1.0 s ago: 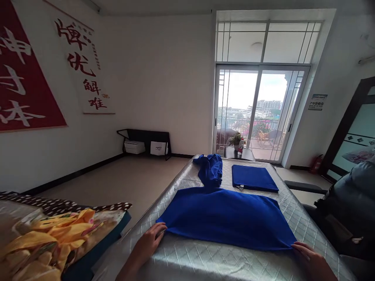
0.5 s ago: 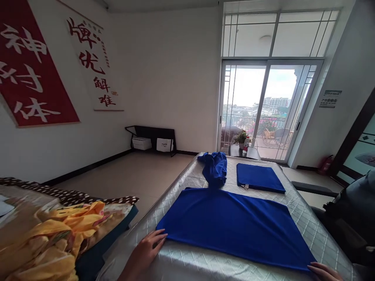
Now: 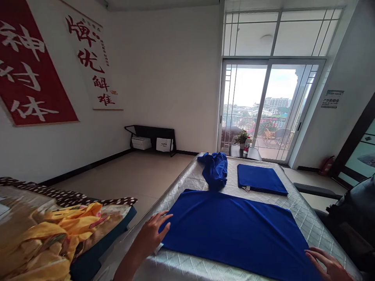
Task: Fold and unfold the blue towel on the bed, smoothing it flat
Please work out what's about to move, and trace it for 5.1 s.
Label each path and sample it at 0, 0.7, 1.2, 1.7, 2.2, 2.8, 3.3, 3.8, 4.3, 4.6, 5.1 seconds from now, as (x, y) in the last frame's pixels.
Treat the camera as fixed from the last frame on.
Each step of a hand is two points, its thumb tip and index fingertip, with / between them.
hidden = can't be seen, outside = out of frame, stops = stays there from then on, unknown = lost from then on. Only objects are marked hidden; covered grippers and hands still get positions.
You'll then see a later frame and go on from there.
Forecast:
left hand: (170, 222)/(174, 215) (195, 196)/(195, 189) (218, 189)/(214, 186) unknown
right hand: (308, 255)/(302, 254) (268, 221)/(269, 211) (268, 221)/(269, 211) (268, 221)/(268, 211) (270, 220)/(269, 211) (221, 204)/(221, 197) (228, 208)/(229, 199) (282, 216)/(283, 209) (281, 216)/(283, 209) (282, 217)/(282, 209) (252, 207)/(251, 200)

